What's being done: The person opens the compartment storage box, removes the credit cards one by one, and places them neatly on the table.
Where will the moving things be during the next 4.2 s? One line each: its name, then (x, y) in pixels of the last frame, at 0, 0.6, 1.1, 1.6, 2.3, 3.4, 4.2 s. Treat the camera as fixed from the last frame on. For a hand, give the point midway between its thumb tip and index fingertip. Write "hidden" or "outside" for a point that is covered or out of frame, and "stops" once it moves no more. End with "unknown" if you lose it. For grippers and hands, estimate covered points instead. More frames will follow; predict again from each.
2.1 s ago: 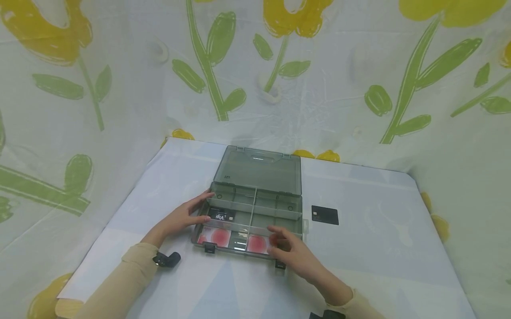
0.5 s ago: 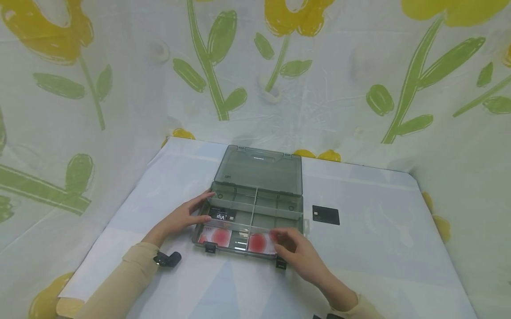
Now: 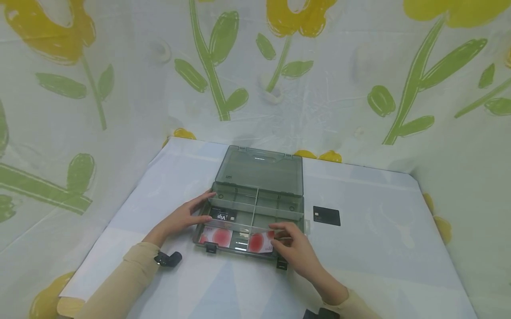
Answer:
red and white card: (263, 242) (262, 243) (262, 242) (262, 242) (265, 240) (283, 233) (316, 228)
right hand: (268, 236) (265, 236) (264, 238) (261, 240) (268, 236) (290, 231) (323, 223)

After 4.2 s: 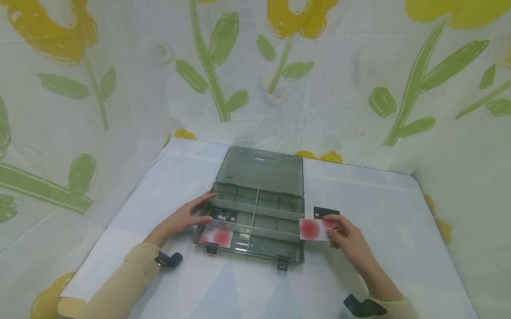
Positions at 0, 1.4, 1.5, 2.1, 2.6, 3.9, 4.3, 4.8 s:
red and white card: (316, 229) (329, 234) stops
right hand: (324, 225) (334, 234) (334, 234) (334, 234) (334, 234) (329, 226) (320, 223) (302, 220)

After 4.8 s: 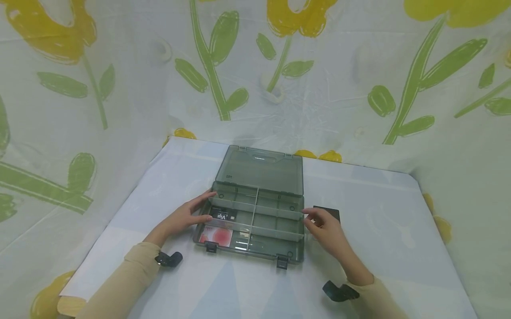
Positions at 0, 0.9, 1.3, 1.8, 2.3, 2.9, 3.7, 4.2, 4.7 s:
right hand: (301, 218) (269, 212) (250, 207) (229, 209) (221, 212) (218, 213) (224, 211) stops

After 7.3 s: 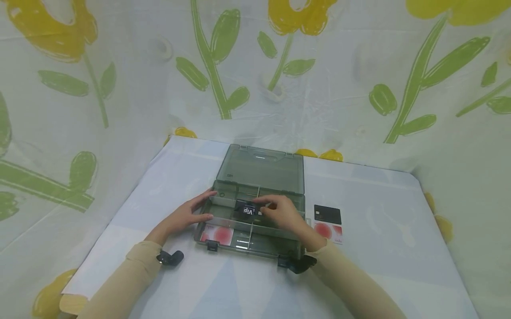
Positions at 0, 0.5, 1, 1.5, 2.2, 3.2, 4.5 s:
black VIP card: (248, 211) (265, 208) (288, 209) (315, 208) (347, 212) (357, 219) (357, 219)
right hand: (255, 206) (272, 205) (296, 204) (323, 201) (355, 206) (363, 214) (363, 212)

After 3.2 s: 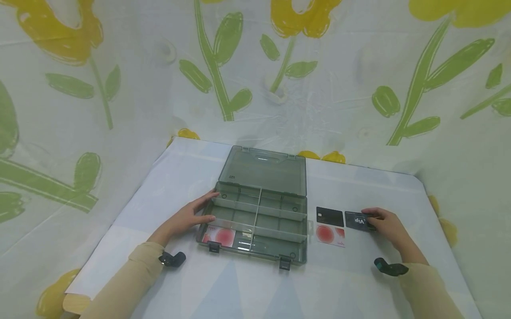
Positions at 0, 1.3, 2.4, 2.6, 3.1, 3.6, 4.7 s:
right hand: (366, 217) (366, 215) (347, 210) (340, 210) (321, 214) (302, 220) (253, 230)

